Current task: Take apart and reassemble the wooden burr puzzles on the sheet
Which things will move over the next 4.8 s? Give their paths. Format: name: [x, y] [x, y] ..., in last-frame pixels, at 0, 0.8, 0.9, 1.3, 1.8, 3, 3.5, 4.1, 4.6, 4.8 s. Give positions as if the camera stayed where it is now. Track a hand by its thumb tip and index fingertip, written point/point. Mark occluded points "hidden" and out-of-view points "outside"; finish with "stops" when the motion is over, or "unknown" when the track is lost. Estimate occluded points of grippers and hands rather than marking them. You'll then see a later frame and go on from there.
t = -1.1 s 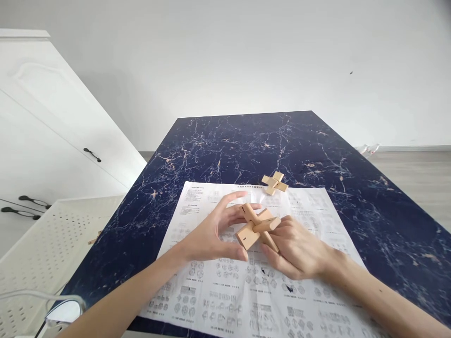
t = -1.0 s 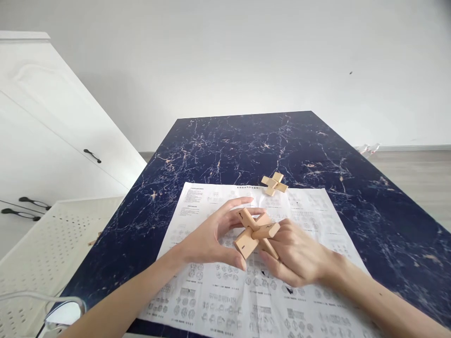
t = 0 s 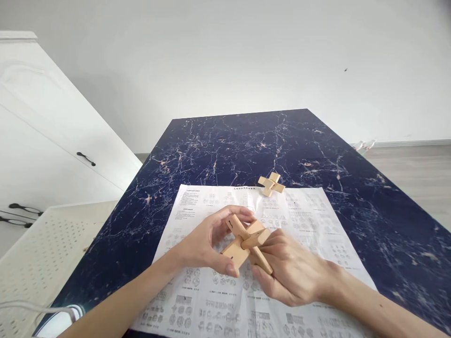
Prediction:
wooden plank with C-shaped notch, marked 1: [240, 250] [233, 236] [234, 235] [234, 235] [236, 233] [236, 233] [218, 208] hidden hidden hidden
wooden plank with oval slot, marked 2: [255, 238] [244, 222] [245, 221] [245, 221] [246, 219] [237, 219] [249, 204] [240, 222] [286, 194] [258, 192]
notched wooden plank, marked 3: [249, 243] [238, 224] [238, 224] [237, 224] [235, 220] [229, 227] [244, 207] [218, 229] [245, 221] [225, 197]
left hand: [238, 295]/[254, 218] [242, 276]/[238, 200] [241, 272]/[238, 201] [241, 274]/[237, 203] [246, 265]/[237, 199] [252, 257]/[241, 210] [235, 227]/[218, 192] [240, 227]/[242, 225] [238, 224]/[236, 227] [226, 210]/[224, 215]
right hand: [254, 269]/[275, 278] [249, 240]/[260, 254] [249, 241]/[261, 255] [248, 239]/[265, 256] [250, 231]/[256, 243] [245, 221]/[260, 239] [260, 202]/[270, 217] [256, 218]/[264, 232] [280, 204]/[287, 218] [272, 198]/[280, 213]

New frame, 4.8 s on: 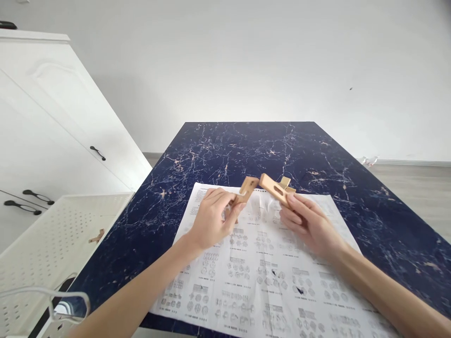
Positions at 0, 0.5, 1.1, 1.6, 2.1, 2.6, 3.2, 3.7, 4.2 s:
wooden plank with C-shaped notch, marked 1: hidden [230, 210] [230, 210] [232, 213] [207, 205] [203, 203] [198, 200] stops
wooden plank with oval slot, marked 2: [275, 190] [261, 202] [241, 206] [241, 214] [214, 205] [212, 201] [210, 196] stops
notched wooden plank, marked 3: [245, 192] [215, 198] [217, 207] hidden hidden hidden [188, 202] stops
small pale wooden burr puzzle: [285, 185] [285, 185] [285, 185] [285, 185] [277, 186] [285, 197] [267, 205] [260, 201] [262, 202]
left hand: [243, 205]/[240, 210] [218, 205]/[213, 190] [214, 213]/[214, 209] [243, 221]/[245, 205] [221, 213]/[222, 195] [231, 211]/[230, 193] [277, 228]/[266, 181] [274, 217]/[261, 188] [268, 211]/[269, 201]
right hand: [288, 195]/[294, 211] [266, 202]/[268, 208] [245, 211]/[246, 219] [267, 209]/[259, 206] [283, 200]/[276, 185] [294, 203]/[286, 192] [279, 210]/[270, 197] [270, 201]/[266, 202] [273, 207]/[267, 202]

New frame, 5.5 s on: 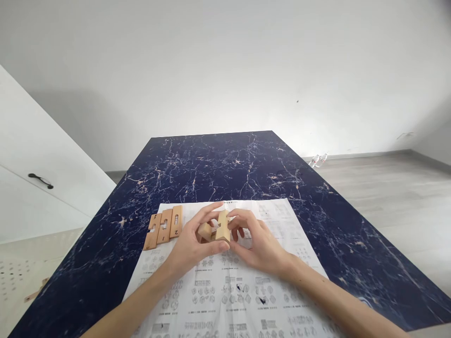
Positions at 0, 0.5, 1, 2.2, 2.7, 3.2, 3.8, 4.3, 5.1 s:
small pale wooden burr puzzle: [217, 227] [233, 209] [231, 213] [233, 222] [211, 230] [208, 227] [207, 224] [194, 215] [196, 221]
left hand: [231, 243]/[224, 206] [215, 221]/[208, 207] [211, 231]/[213, 203] [211, 233]/[216, 204] [223, 230]/[218, 209] [230, 239]/[219, 211] [226, 234]/[219, 211] [222, 234]/[230, 220] [233, 259]/[249, 239]
right hand: [228, 239]/[226, 219] [242, 207]/[245, 199] [240, 208]/[240, 204] [237, 211]/[229, 208] [233, 229]/[220, 219] [234, 227]/[228, 223] [233, 225]/[229, 224] [234, 227]/[228, 226] [236, 233]/[228, 233]

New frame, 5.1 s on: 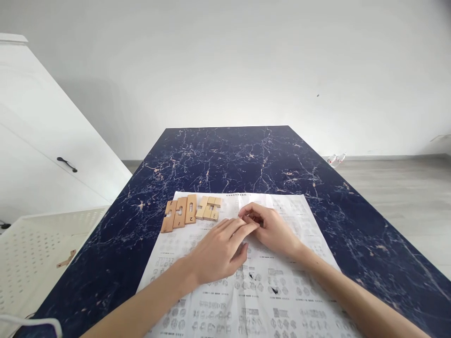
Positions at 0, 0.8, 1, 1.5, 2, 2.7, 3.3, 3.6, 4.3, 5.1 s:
wooden plank with C-shaped notch, marked 1: [180, 213] [180, 213] [180, 213] [180, 213] [180, 213] [179, 221] [214, 263] [229, 255] [221, 250] [221, 250]
wooden plank with oval slot, marked 2: [191, 209] [191, 209] [191, 209] [191, 209] [191, 209] [190, 222] [232, 274] [245, 270] [240, 263] [246, 214]
notched wooden plank, marked 3: [168, 217] [168, 217] [168, 217] [168, 217] [168, 217] [166, 221] [205, 261] [222, 249] [217, 241] [212, 230]
left hand: [246, 246]/[263, 228] [243, 245]/[263, 229] [243, 245]/[264, 229] [244, 244]/[264, 229] [229, 219]/[237, 201] [190, 241]/[187, 212] [221, 303]/[230, 258] [234, 280]/[245, 243] [217, 249]/[221, 227] [215, 230]/[219, 229]
right hand: [249, 222]/[241, 221] [248, 224]/[240, 222] [248, 224]/[240, 222] [249, 226]/[241, 223] [249, 219]/[243, 219] [252, 218]/[246, 219] [253, 219]/[247, 220] [252, 216]/[248, 219] [243, 254]/[245, 241] [251, 220]/[253, 220]

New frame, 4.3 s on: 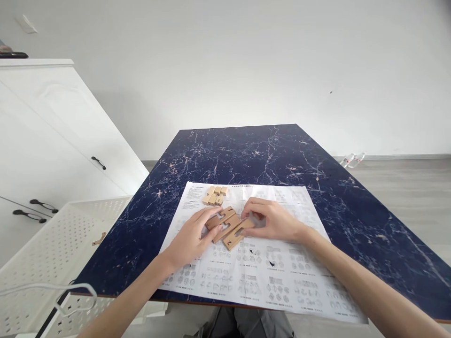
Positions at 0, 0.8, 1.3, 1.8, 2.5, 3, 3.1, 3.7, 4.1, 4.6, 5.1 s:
wooden plank with oval slot, marked 2: [237, 235] [244, 195] [248, 185] [240, 190] [239, 186] [241, 184] [233, 193] [228, 192] [232, 193] [226, 187] [229, 189]
notched wooden plank, marked 3: [219, 218] [215, 208] [231, 194] [232, 196] [234, 194] [233, 196] [236, 192] [238, 192] [237, 187] [229, 183] [233, 186]
left hand: [220, 226]/[224, 209] [218, 210]/[222, 210] [233, 195]/[232, 205] [234, 199]/[231, 210] [237, 200]/[238, 207] [236, 200]/[234, 214] [236, 200]/[233, 213] [236, 201]/[233, 213] [234, 196]/[235, 206] [228, 190]/[229, 202] [230, 194]/[229, 204]
right hand: [242, 231]/[244, 222] [249, 202]/[252, 204] [249, 195]/[245, 185] [247, 202]/[239, 187] [250, 198]/[242, 182] [251, 199]/[241, 182] [246, 205]/[235, 188] [242, 209]/[229, 191] [249, 202]/[241, 193] [232, 229]/[229, 222] [238, 218]/[238, 216]

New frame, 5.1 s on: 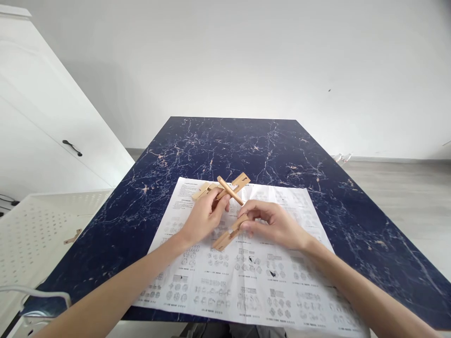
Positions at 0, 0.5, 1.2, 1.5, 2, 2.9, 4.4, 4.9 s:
wooden plank with C-shaped notch, marked 1: [230, 235] [261, 201] [260, 209] [259, 208] [249, 221] [242, 221] [241, 218] [242, 226]
wooden plank with oval slot, marked 2: [230, 191] [256, 217] [258, 210] [257, 210] [252, 212] [249, 213] [249, 210] [252, 217]
notched wooden plank, marked 3: [235, 187] [244, 215] [244, 212] [242, 213] [246, 215] [247, 218] [249, 215] [247, 220]
left hand: [230, 195]/[227, 207] [242, 215]/[240, 219] [241, 211]/[240, 217] [242, 211]/[239, 219] [241, 214]/[238, 219] [238, 210]/[239, 217] [233, 229]/[244, 206] [241, 209]/[237, 212]
right hand: [239, 225]/[238, 221] [271, 183]/[261, 185] [260, 190]/[256, 193] [260, 190]/[256, 192] [248, 200]/[243, 198] [248, 202]/[248, 206] [244, 202]/[245, 204] [246, 209]/[244, 207]

